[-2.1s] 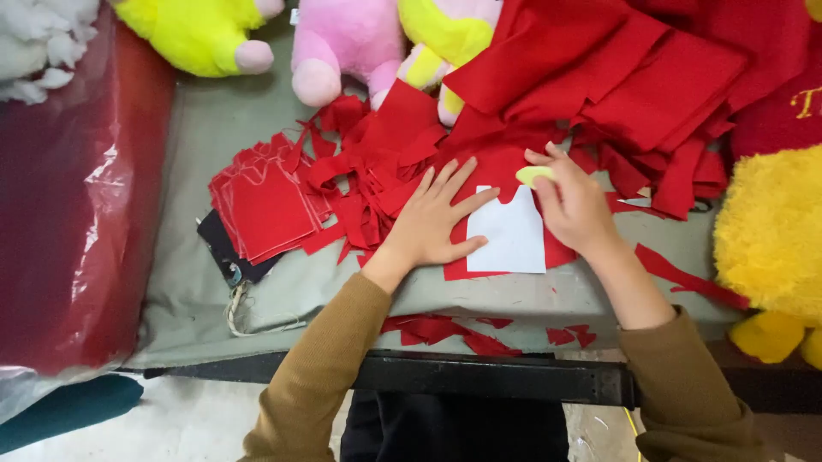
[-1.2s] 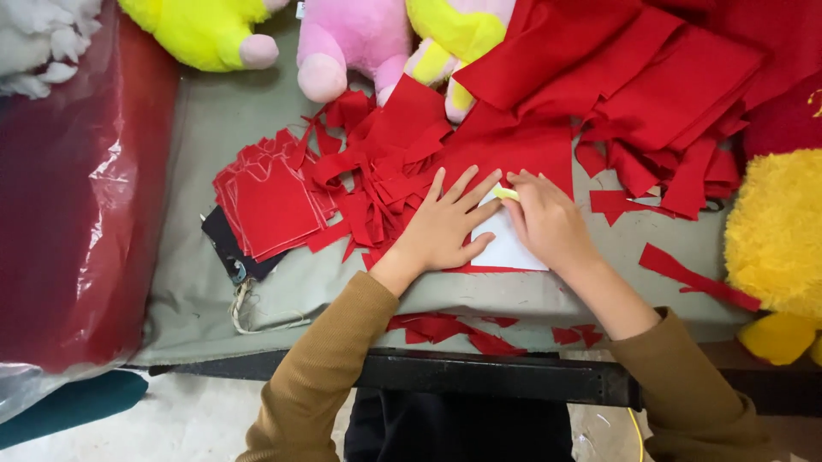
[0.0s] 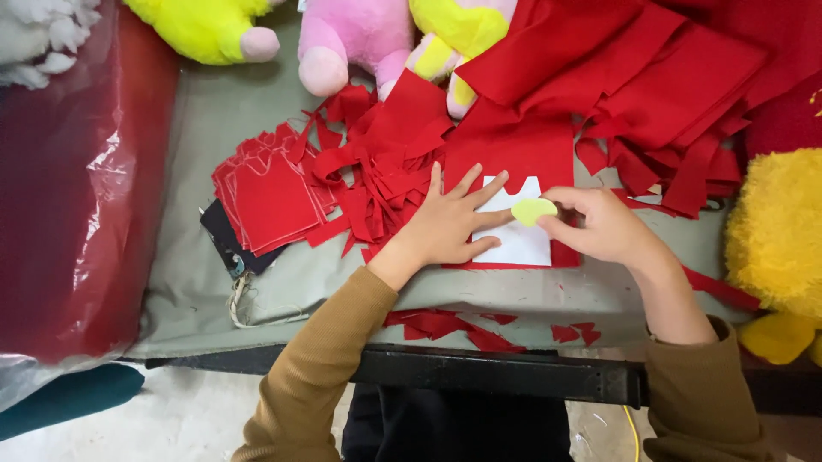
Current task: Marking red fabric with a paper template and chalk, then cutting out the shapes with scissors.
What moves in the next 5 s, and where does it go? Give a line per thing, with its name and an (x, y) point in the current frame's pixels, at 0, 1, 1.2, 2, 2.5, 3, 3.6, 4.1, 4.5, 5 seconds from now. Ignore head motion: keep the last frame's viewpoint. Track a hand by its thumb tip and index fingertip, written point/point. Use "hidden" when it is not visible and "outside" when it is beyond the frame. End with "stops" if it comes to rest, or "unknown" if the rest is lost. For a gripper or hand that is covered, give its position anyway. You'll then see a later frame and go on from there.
yellow tailor's chalk: (532, 210) (537, 261) (542, 262) (550, 262) (546, 263) (548, 262) (555, 221) (542, 251) stops
left hand: (498, 242)/(518, 211) (498, 245)/(518, 213) (500, 242)/(517, 212) (500, 236)/(531, 220) (499, 237)/(531, 222) (499, 239)/(531, 223) (502, 239)/(522, 219) (505, 247)/(524, 223) (507, 248)/(522, 226) (504, 238)/(519, 228)
right hand: (543, 221)/(546, 223) (540, 264)/(570, 277) (549, 263)/(574, 274) (560, 269)/(583, 279) (556, 268)/(579, 277) (561, 270)/(581, 271) (559, 224)/(540, 201) (545, 254)/(543, 259) (547, 257)/(552, 268) (549, 260)/(575, 273)

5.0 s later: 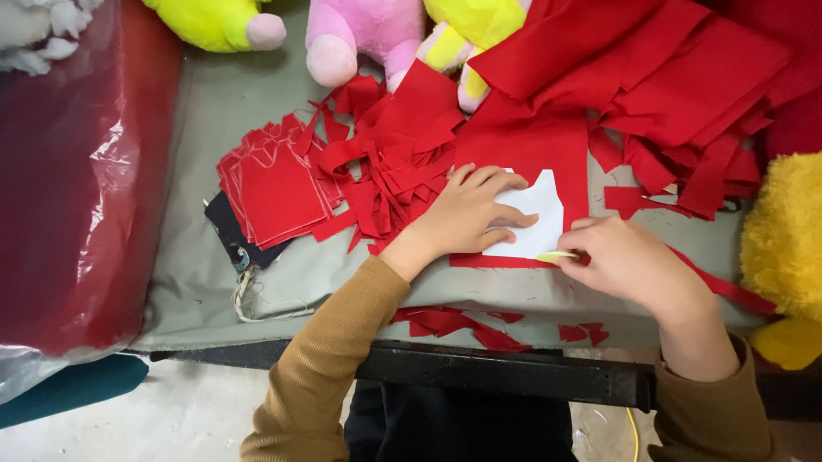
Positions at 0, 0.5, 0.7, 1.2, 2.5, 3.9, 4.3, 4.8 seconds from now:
yellow tailor's chalk: (556, 255) (563, 253) (562, 237) (557, 210) (565, 179) (536, 159) (540, 207) (555, 237)
left hand: (515, 236)/(530, 226) (515, 235)/(531, 225) (515, 237)/(531, 225) (515, 237)/(534, 222) (509, 241)/(521, 151) (506, 230)/(522, 160) (506, 227)/(522, 191) (506, 229)/(517, 205)
right hand: (560, 259)/(586, 273) (562, 257)/(586, 271) (564, 242)/(579, 249) (564, 215)/(581, 223) (565, 176)/(566, 178) (540, 162)/(544, 144) (546, 206)/(544, 214) (557, 239)/(557, 243)

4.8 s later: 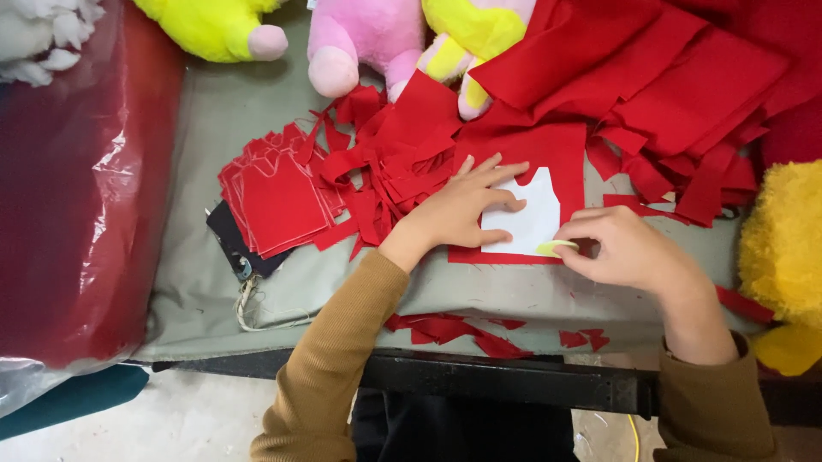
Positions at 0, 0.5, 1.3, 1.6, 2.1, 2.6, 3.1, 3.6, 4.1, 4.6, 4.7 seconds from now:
yellow tailor's chalk: (556, 246) (555, 254) (555, 259) (568, 252) (558, 258) (554, 257) (519, 256) (486, 255) (577, 209) (579, 220) (580, 222)
left hand: (508, 239)/(519, 215) (512, 246)/(537, 213) (511, 245)/(536, 216) (510, 245)/(535, 216) (510, 245)/(535, 215) (512, 241)/(531, 216) (511, 244)/(523, 219) (507, 222)/(520, 217) (509, 244)/(530, 217) (528, 248)/(529, 214) (532, 251)/(528, 215)
right hand: (558, 249)/(558, 253) (558, 258)/(557, 264) (561, 263)/(572, 274) (566, 257)/(583, 265) (563, 262)/(564, 271) (557, 261)/(573, 272) (523, 257)/(541, 270) (488, 254)/(507, 266) (583, 216)/(596, 225) (580, 221)/(596, 229) (581, 224)/(597, 233)

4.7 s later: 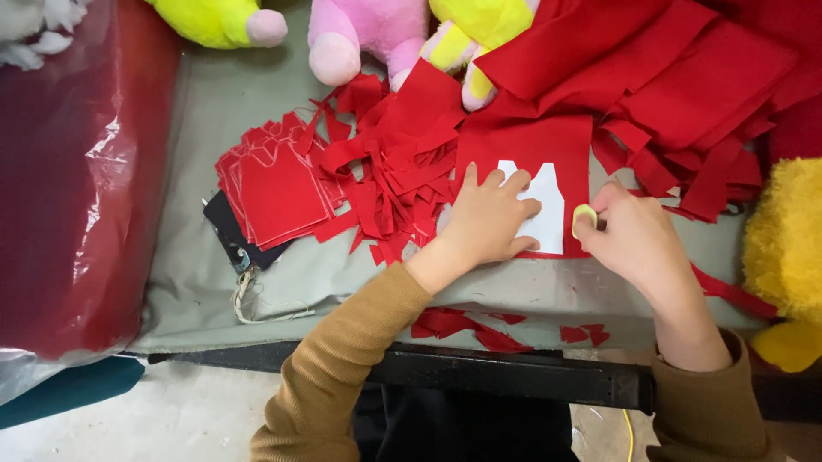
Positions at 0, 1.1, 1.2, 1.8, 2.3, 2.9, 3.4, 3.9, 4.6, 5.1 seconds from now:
yellow tailor's chalk: (584, 216) (590, 199) (590, 197) (591, 197) (594, 196) (576, 239) (573, 237) (575, 209) (575, 190) (579, 180)
left hand: (535, 245)/(531, 208) (525, 230)/(532, 210) (523, 235)/(532, 209) (524, 233)/(532, 209) (523, 234)/(533, 207) (545, 244)/(529, 204) stops
right hand: (586, 217)/(602, 226) (559, 232)/(582, 210) (558, 230)/(580, 210) (558, 228)/(582, 206) (559, 229)/(580, 205) (580, 245)/(582, 249) (575, 242)/(582, 253) (578, 211)/(593, 219) (571, 194)/(584, 188) (582, 185)/(586, 181)

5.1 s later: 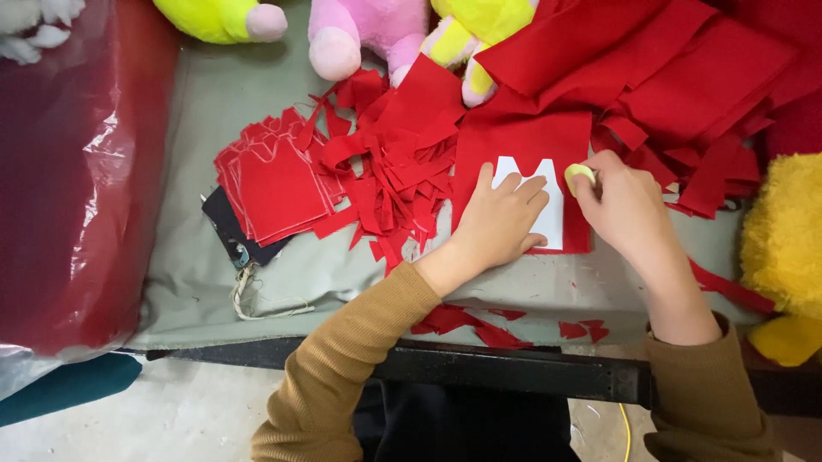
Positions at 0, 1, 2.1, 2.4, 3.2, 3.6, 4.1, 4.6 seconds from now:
yellow tailor's chalk: (578, 176) (561, 157) (512, 159) (489, 176) (487, 185) (496, 165) (497, 151) (487, 188)
left hand: (545, 238)/(541, 197) (544, 239)/(539, 198) (539, 228)/(553, 199) (540, 233)/(554, 196) (545, 223)/(540, 220) (538, 226)/(551, 202) (548, 240)/(551, 189) (547, 241)/(554, 198)
right hand: (581, 180)/(584, 176) (561, 159)/(571, 165) (518, 158)/(516, 157) (495, 175)/(496, 172) (494, 183)/(494, 184) (505, 160)/(504, 160) (500, 162)/(494, 152) (487, 195)/(486, 189)

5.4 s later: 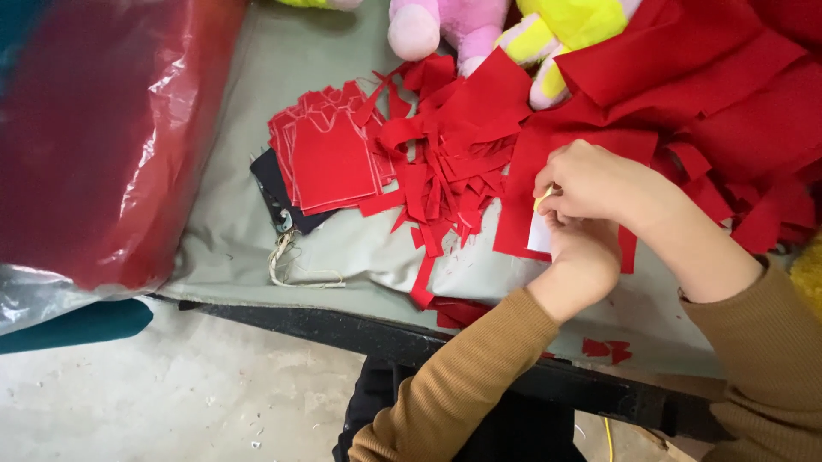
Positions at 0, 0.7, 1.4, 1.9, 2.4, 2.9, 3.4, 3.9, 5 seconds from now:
yellow tailor's chalk: (542, 199) (538, 224) (532, 231) (648, 142) (644, 164) (639, 167) (636, 171) (596, 166) (566, 157)
left hand: (607, 238)/(590, 211) (602, 246)/(590, 214) (602, 257)/(603, 211) (586, 270)/(605, 206) (591, 277)/(607, 205) (591, 282)/(607, 204) (596, 278)/(606, 204) (582, 255)/(606, 208) (589, 244)/(607, 214)
right hand: (542, 207)/(551, 203) (539, 244)/(548, 233) (526, 246)/(527, 235) (641, 149)/(645, 136) (646, 166)/(646, 158) (641, 169)/(640, 161) (634, 176)/(637, 165) (602, 163)/(608, 167) (570, 153)/(572, 155)

